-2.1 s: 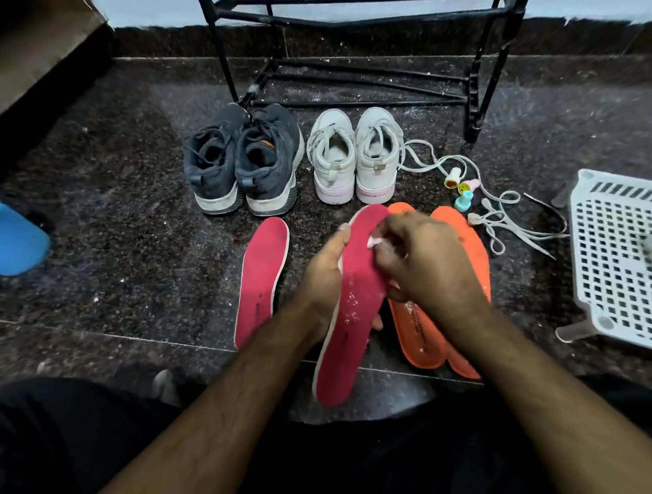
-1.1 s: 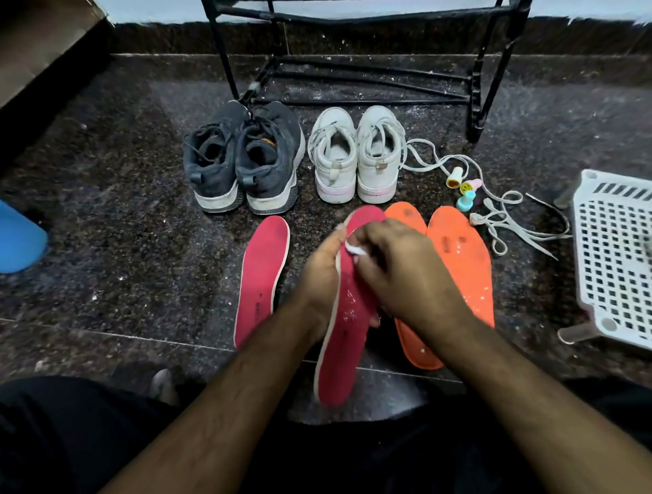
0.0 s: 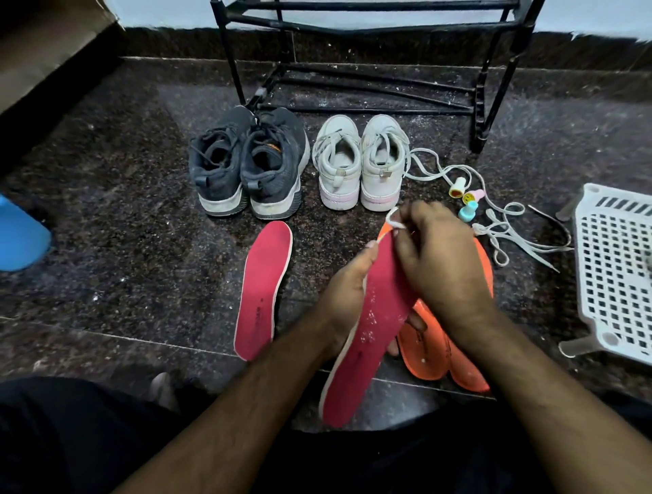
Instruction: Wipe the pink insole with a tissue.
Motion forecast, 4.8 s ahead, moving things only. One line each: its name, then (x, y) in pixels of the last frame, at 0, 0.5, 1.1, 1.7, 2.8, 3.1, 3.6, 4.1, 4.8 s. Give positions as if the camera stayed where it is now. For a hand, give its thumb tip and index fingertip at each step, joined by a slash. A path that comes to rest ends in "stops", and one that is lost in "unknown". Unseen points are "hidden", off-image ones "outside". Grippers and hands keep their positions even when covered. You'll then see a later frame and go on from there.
pink insole: (372, 324) (361, 313) (373, 309) (360, 299) (371, 298) (369, 298) (364, 295) (365, 294) (351, 286)
white tissue: (393, 219) (365, 251) (408, 224) (403, 217) (386, 236) (383, 244) (363, 269) (364, 257) (347, 260)
left hand: (379, 242)/(427, 287) (366, 234)/(415, 263) (366, 234)/(410, 285) (347, 224)/(400, 256) (364, 230)/(413, 255) (362, 232)/(415, 259) (355, 230)/(414, 264) (351, 231)/(403, 260) (337, 225)/(391, 251)
right hand: (403, 231)/(397, 221) (377, 263)/(370, 255) (414, 230)/(409, 222) (412, 231)/(402, 217) (384, 238)/(378, 227) (381, 243)/(374, 236) (365, 266)/(359, 266) (368, 268)/(356, 254) (356, 272)/(346, 265)

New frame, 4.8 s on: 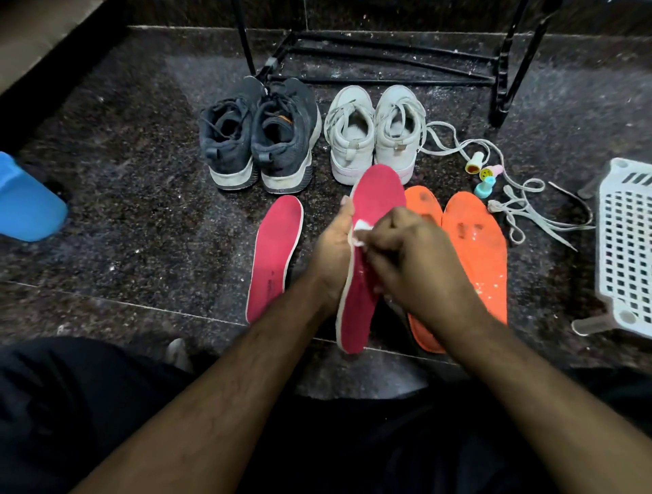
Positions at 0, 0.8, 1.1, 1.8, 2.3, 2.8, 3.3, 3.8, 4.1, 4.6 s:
pink insole: (362, 260) (370, 238) (362, 232) (378, 233) (363, 226) (357, 230) (348, 227) (356, 202) (389, 215) (398, 216)
white tissue: (359, 232) (403, 198) (370, 229) (383, 209) (373, 230) (370, 241) (358, 234) (359, 249) (394, 210) (405, 208)
left hand: (349, 197)/(404, 225) (361, 194)/(396, 209) (355, 201)/(371, 212) (372, 207)/(391, 212) (352, 197)/(407, 215) (341, 196)/(402, 216) (324, 182)/(396, 213) (352, 196)/(398, 223) (369, 204)/(420, 218) (377, 211)/(426, 224)
right hand: (368, 244)/(357, 238) (411, 194)/(404, 191) (379, 239)/(369, 228) (391, 215)/(380, 203) (376, 237)/(364, 227) (376, 248)/(365, 243) (364, 246)/(355, 243) (365, 256)/(356, 254) (397, 213)/(391, 207) (406, 202)/(398, 194)

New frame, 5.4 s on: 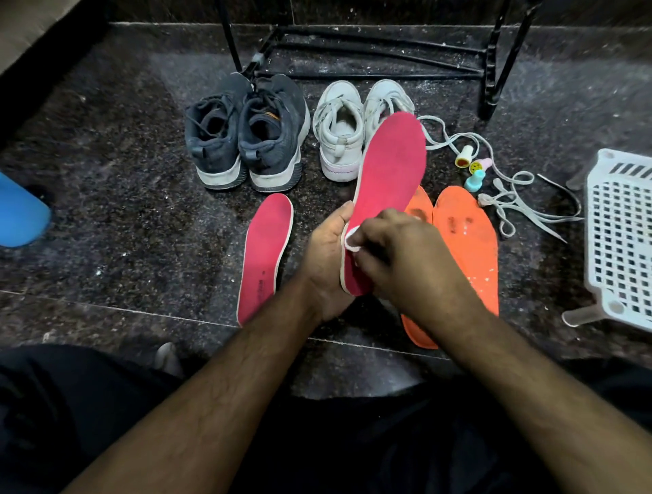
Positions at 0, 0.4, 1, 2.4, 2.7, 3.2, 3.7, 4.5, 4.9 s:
pink insole: (377, 201) (373, 201) (345, 191) (341, 207) (353, 220) (355, 221) (332, 214) (363, 229) (377, 241)
white tissue: (350, 240) (357, 221) (331, 262) (334, 267) (354, 220) (353, 224) (334, 256) (361, 225) (377, 207)
left hand: (365, 205)/(405, 211) (354, 203)/(400, 215) (320, 189)/(379, 208) (326, 183)/(374, 219) (339, 188)/(390, 210) (344, 191)/(396, 215) (313, 184)/(368, 220) (351, 200)/(399, 221) (355, 201)/(411, 214)
right hand: (360, 254)/(350, 246) (374, 230)/(354, 224) (346, 273)/(338, 266) (344, 276)/(335, 271) (367, 233)/(357, 226) (360, 231)/(352, 224) (343, 261)/(334, 257) (365, 231)/(359, 225) (382, 214)/(374, 206)

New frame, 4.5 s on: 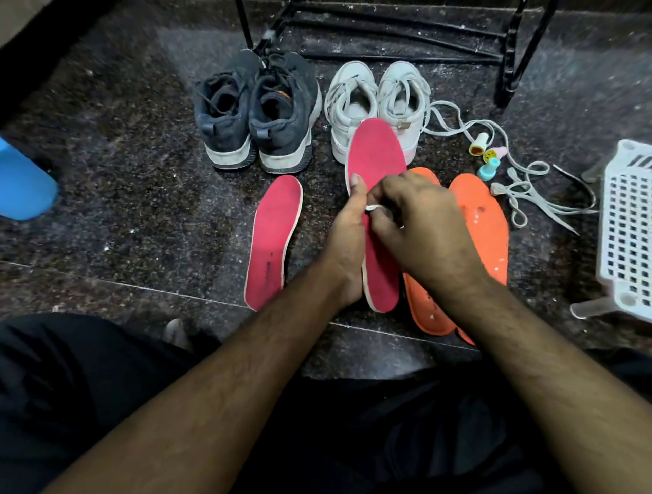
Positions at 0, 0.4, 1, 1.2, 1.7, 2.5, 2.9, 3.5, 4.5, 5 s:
pink insole: (375, 212) (389, 225) (369, 217) (393, 226) (392, 243) (388, 257) (385, 264) (380, 269) (374, 261) (385, 274)
white tissue: (374, 208) (391, 190) (358, 223) (402, 191) (400, 191) (402, 197) (399, 198) (370, 200) (383, 215) (398, 199)
left hand: (364, 182)/(413, 205) (369, 183)/(424, 199) (353, 180)/(398, 196) (378, 183)/(429, 199) (376, 184)/(429, 201) (373, 182)/(426, 207) (373, 179)/(424, 209) (376, 188)/(421, 202) (358, 179)/(409, 203) (382, 190)/(430, 217)
right hand: (378, 214)/(372, 207) (396, 197)/(388, 189) (368, 231)/(362, 228) (406, 195)/(403, 192) (403, 199)/(396, 191) (408, 202)/(402, 195) (406, 204)/(400, 198) (379, 207)/(370, 199) (395, 221)/(382, 215) (413, 206)/(400, 199)

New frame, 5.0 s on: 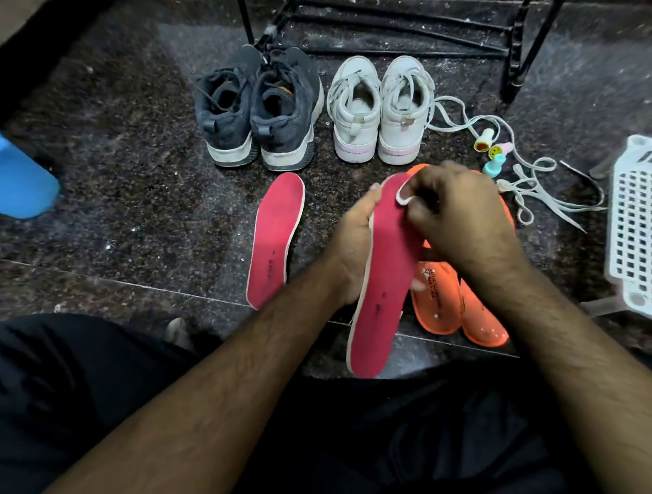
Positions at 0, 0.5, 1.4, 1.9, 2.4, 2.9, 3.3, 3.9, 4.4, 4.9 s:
pink insole: (389, 273) (392, 273) (386, 276) (385, 276) (375, 269) (378, 274) (383, 271) (360, 252) (361, 234) (353, 220)
white tissue: (402, 197) (399, 187) (389, 202) (393, 185) (380, 204) (381, 196) (391, 185) (356, 248) (357, 242) (366, 236)
left hand: (386, 187)/(436, 214) (382, 184)/(432, 214) (381, 185)/(433, 218) (390, 189)/(438, 225) (375, 181)/(424, 217) (376, 183)/(426, 215) (379, 183)/(429, 216) (334, 172)/(398, 200) (340, 160)/(396, 213) (308, 165)/(382, 193)
right hand: (417, 204)/(404, 197) (410, 197)/(400, 189) (402, 211)/(391, 203) (403, 196)/(395, 189) (395, 212)/(380, 206) (393, 207)/(379, 197) (405, 197)/(390, 189) (368, 254)/(355, 255) (369, 248)/(356, 245) (376, 244)/(363, 243)

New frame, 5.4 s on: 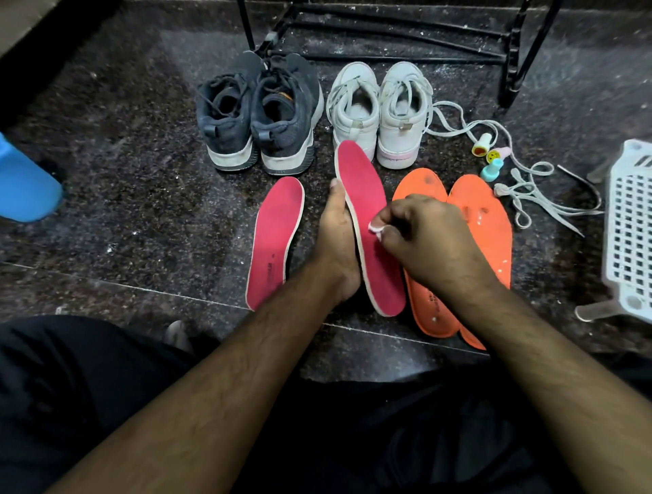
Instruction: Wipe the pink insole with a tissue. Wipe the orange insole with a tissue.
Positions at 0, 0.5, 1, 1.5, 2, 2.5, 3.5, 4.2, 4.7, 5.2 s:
pink insole: (371, 227) (380, 212) (373, 212) (357, 204) (351, 197) (363, 189) (352, 188) (362, 207) (338, 245) (338, 245)
white tissue: (376, 229) (383, 209) (366, 216) (357, 241) (366, 247) (376, 238) (364, 249) (387, 237) (361, 275) (390, 247)
left hand: (343, 180)/(387, 202) (359, 181)/(416, 195) (355, 180)/(418, 204) (334, 176)/(403, 202) (332, 172)/(398, 204) (339, 180)/(403, 202) (327, 176)/(394, 205) (356, 208)/(362, 207) (347, 245)/(322, 220) (368, 222)/(359, 201)
right hand: (387, 232)/(371, 227) (396, 216)/(380, 210) (379, 223)/(363, 216) (367, 242)/(355, 243) (378, 250)/(363, 249) (385, 238)/(373, 239) (378, 250)/(362, 251) (395, 229)/(374, 217) (362, 264)/(348, 255) (390, 236)/(385, 233)

